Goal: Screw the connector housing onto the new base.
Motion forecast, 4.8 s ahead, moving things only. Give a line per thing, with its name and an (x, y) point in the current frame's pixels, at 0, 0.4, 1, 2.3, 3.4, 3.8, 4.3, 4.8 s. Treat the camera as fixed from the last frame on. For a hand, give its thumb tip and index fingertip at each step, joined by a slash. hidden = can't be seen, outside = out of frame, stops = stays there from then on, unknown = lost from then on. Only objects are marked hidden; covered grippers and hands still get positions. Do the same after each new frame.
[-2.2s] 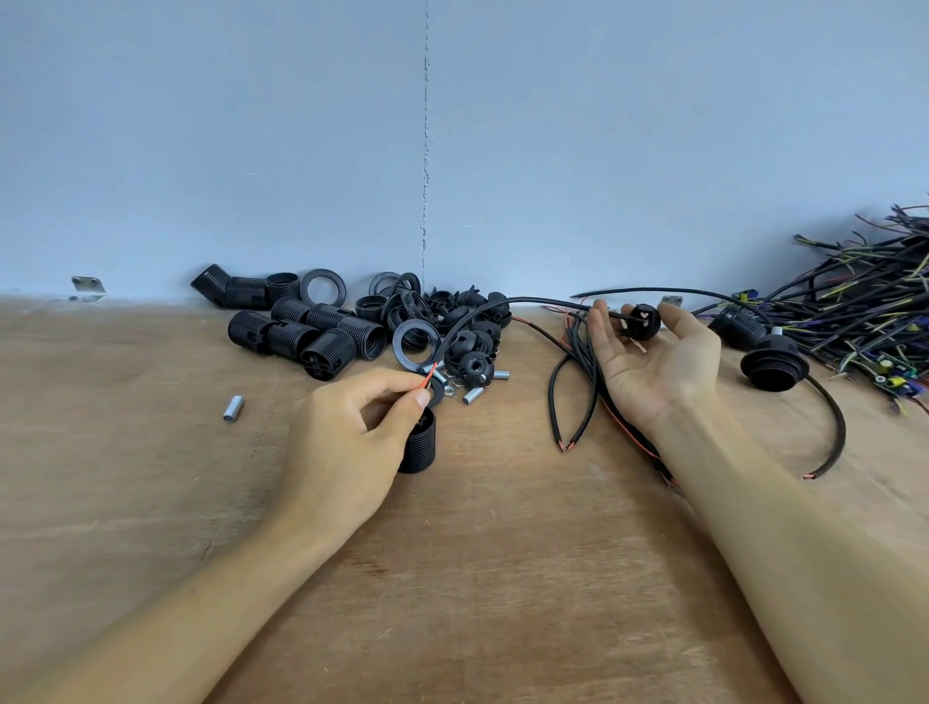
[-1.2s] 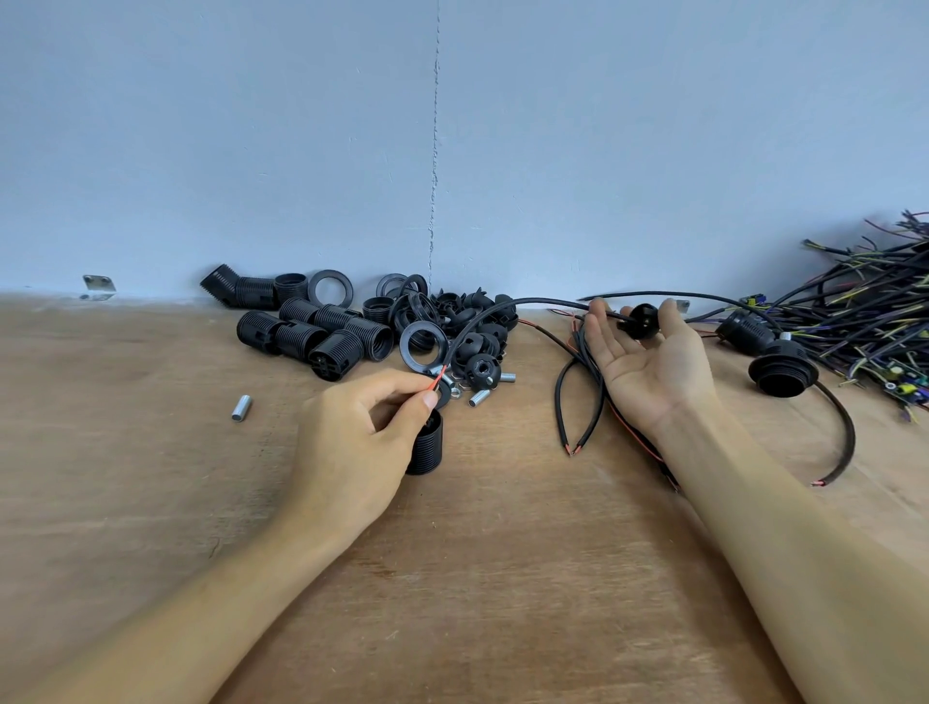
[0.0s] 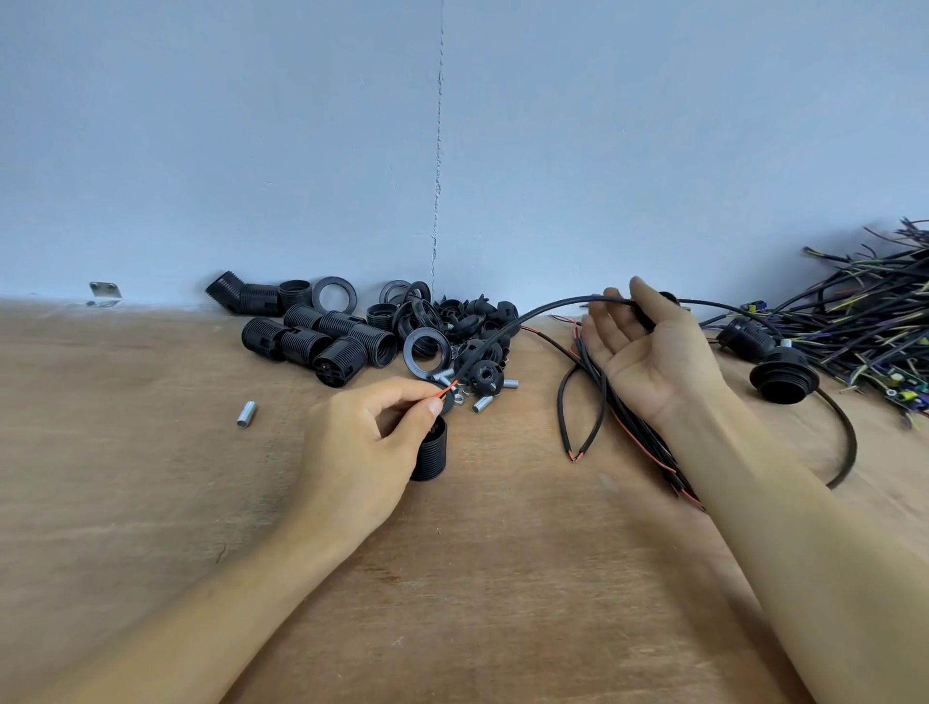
black cable with red wire ends: (552, 303) (551, 298) (538, 263) (554, 322) (548, 317) (549, 323) (550, 334) (551, 334)
black housing cap with metal stem: (652, 309) (633, 298) (561, 254) (450, 392) (441, 414) stops
black threaded connector base: (430, 451) (430, 451) (430, 451) (418, 440) (443, 438) stops
left hand: (431, 402)/(447, 394) (430, 402)/(446, 394) (430, 400)/(446, 394) (440, 468)/(440, 409) (475, 463)/(445, 426) (475, 463)/(450, 423) (479, 464)/(446, 447) (473, 470)/(447, 431)
right hand: (621, 281)/(622, 295) (650, 278)/(611, 291) (568, 219)/(541, 255) (451, 353)/(441, 393) (426, 386)/(444, 415) (420, 387)/(448, 414) (413, 402)/(450, 421) (422, 398)/(448, 421)

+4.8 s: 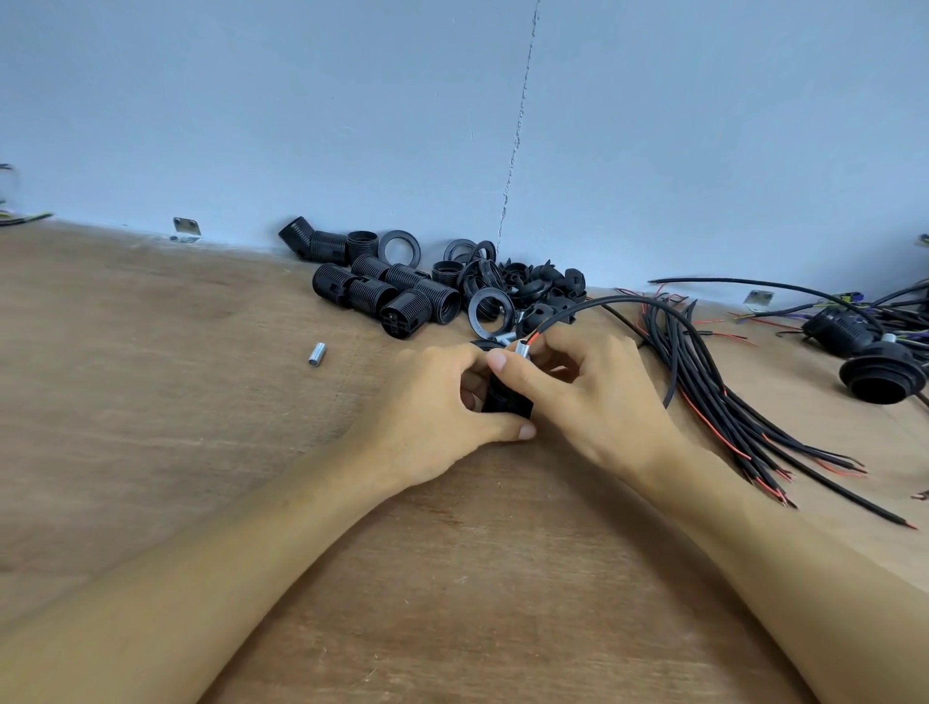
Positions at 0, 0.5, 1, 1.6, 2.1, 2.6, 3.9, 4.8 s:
black cable with red wire ends: (639, 298) (628, 297) (632, 297) (667, 266) (671, 276) (680, 282) (691, 322) (686, 330)
black housing cap with metal stem: (509, 372) (508, 373) (508, 379) (541, 344) (542, 352) (545, 345) (546, 331) (558, 334)
black threaded connector base: (507, 399) (507, 410) (510, 409) (535, 379) (531, 383) (532, 380) (509, 346) (521, 342)
black plastic lock ring: (492, 312) (492, 312) (492, 312) (492, 312) (496, 309) (487, 320) (481, 352) (496, 344)
left hand: (538, 430)/(513, 389) (535, 401)/(530, 382) (529, 413)/(521, 369) (478, 360)/(481, 332) (474, 301)/(472, 291) (479, 319)/(490, 306) (472, 331)/(498, 330) (490, 350)/(489, 307)
right hand: (495, 351)/(518, 378) (498, 352)/(513, 379) (495, 359)/(505, 376) (536, 320)/(563, 360) (516, 356)/(537, 350) (522, 346)/(539, 351) (537, 337)/(523, 323) (549, 320)/(529, 331)

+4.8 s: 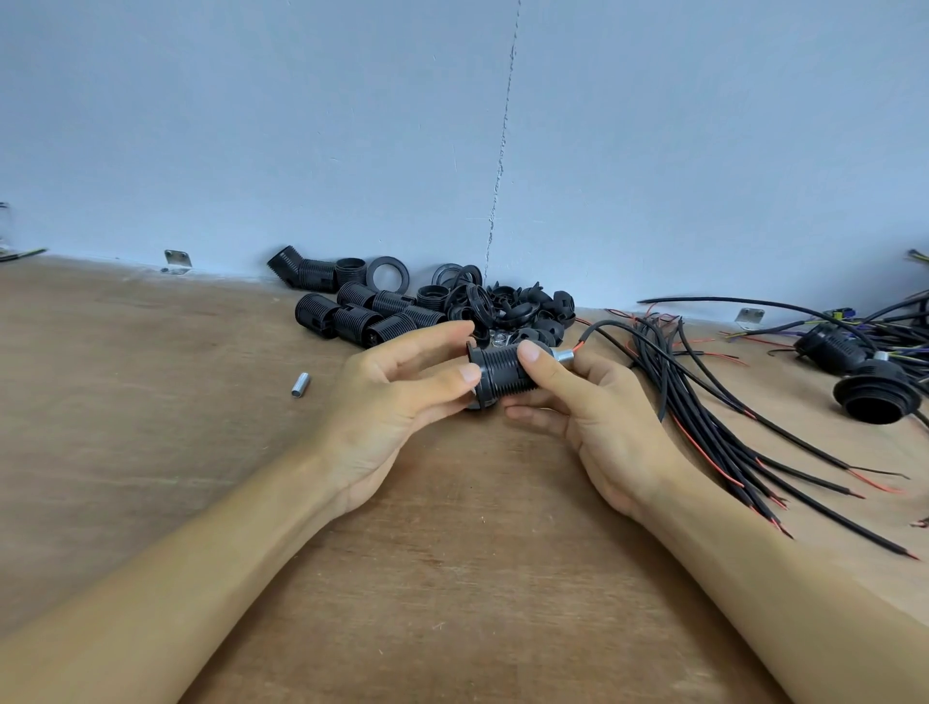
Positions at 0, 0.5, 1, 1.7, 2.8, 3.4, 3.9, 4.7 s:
black plastic lock ring: (478, 373) (468, 390) (476, 381) (474, 391) (463, 383) (469, 376) (474, 371) (473, 368)
left hand: (469, 381)/(470, 335) (464, 383)/(473, 359) (457, 345)/(470, 357) (483, 385)/(480, 356) (458, 334)/(474, 442) (503, 408)/(482, 362) (498, 415)/(480, 324) (490, 405)/(479, 330)
right hand: (528, 349)/(513, 358) (523, 353)/(505, 367) (532, 346)/(511, 367) (525, 351)/(508, 372) (524, 351)/(501, 361) (529, 343)/(507, 366) (543, 335)/(518, 360) (528, 348)/(515, 350)

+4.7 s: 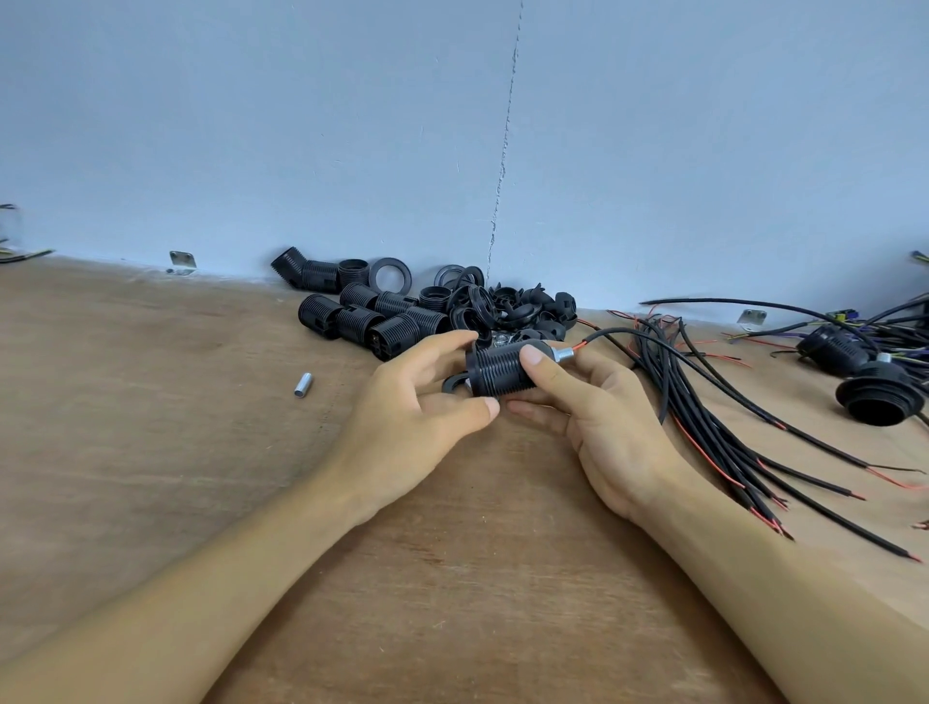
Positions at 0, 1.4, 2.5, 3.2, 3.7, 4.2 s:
black cable with red wire ends: (679, 357) (693, 375) (702, 378) (702, 379) (702, 385) (701, 394)
black plastic lock ring: (475, 369) (432, 369) (470, 362) (471, 367) (476, 367) (478, 362)
left hand: (491, 405)/(480, 331) (454, 393)/(444, 332) (466, 362)/(477, 328) (468, 361)/(471, 328) (471, 385)/(472, 330) (481, 400)/(474, 327)

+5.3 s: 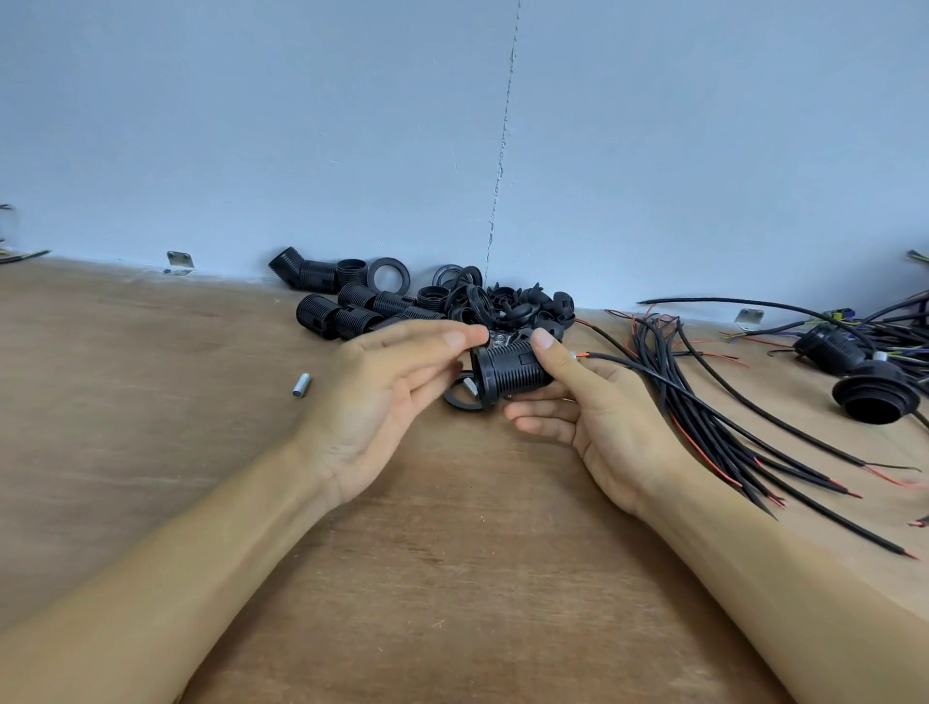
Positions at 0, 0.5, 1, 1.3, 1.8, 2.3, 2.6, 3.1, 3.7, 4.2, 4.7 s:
black cable with red wire ends: (703, 402) (701, 401) (702, 398) (704, 396) (697, 396) (693, 394) (693, 396) (691, 397) (691, 390) (727, 356) (792, 182)
black housing cap with metal stem: (549, 360) (542, 365) (544, 361) (546, 353) (536, 366) (533, 361) (542, 357) (539, 358) (532, 358) (580, 312) (680, 210)
black threaded connector base: (511, 369) (505, 374) (510, 368) (512, 355) (505, 374) (507, 377) (516, 367) (512, 369) (508, 375) (550, 330) (673, 239)
black plastic lock ring: (483, 375) (478, 378) (484, 377) (483, 356) (479, 380) (483, 388) (491, 378) (487, 377) (490, 386) (537, 342) (663, 260)
black plastic lock ring: (466, 393) (466, 393) (466, 393) (466, 393) (466, 393) (466, 393) (466, 393) (466, 393) (477, 389) (483, 387) (485, 383)
left hand: (461, 351)/(476, 338) (450, 318)/(480, 345) (474, 339)/(485, 374) (466, 340)/(469, 339) (429, 325)/(453, 340) (501, 378)/(489, 362) (501, 360)/(480, 308) (452, 335)/(449, 313) (498, 389)/(481, 358) (502, 409)/(496, 390) (498, 416)/(503, 414)
right hand: (530, 335)/(504, 370) (529, 337)/(505, 371) (533, 336)/(507, 368) (533, 337)/(512, 368) (521, 353)/(515, 375) (528, 354)/(511, 370) (535, 345)/(515, 360) (533, 345)/(513, 361) (526, 353)/(512, 357) (552, 324)/(561, 319) (670, 244)/(666, 232)

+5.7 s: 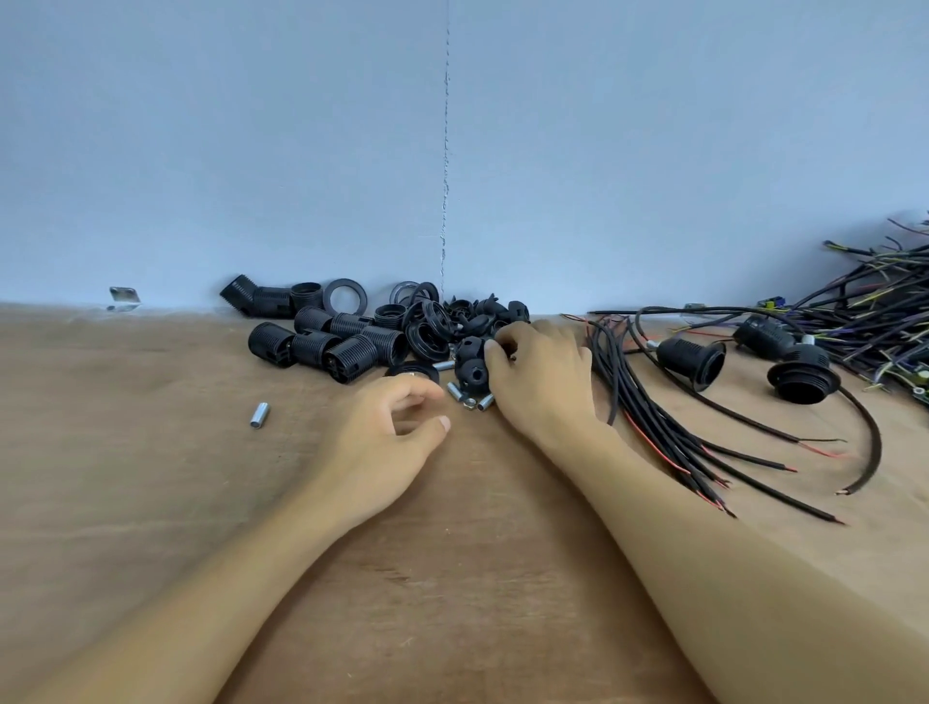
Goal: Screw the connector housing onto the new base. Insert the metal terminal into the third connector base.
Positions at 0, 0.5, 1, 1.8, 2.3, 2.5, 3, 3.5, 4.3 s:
black threaded connector base: (385, 344) (376, 340) (394, 286) (412, 402) (404, 407) (391, 402) (377, 397) (398, 394) (395, 393)
left hand: (444, 420)/(452, 396) (386, 414)/(400, 368) (389, 361)/(386, 350) (434, 426)/(428, 378) (426, 420)/(408, 382) (411, 413)/(387, 376) (391, 405)/(390, 370) (400, 411)/(424, 382) (334, 441)/(371, 396)
right hand: (497, 336)/(500, 333) (392, 349)/(392, 323) (388, 307)/(407, 289) (481, 358)/(488, 334) (491, 351)/(497, 340) (511, 377)/(515, 373) (512, 381)/(511, 378) (442, 391)/(415, 380) (472, 399)/(464, 392)

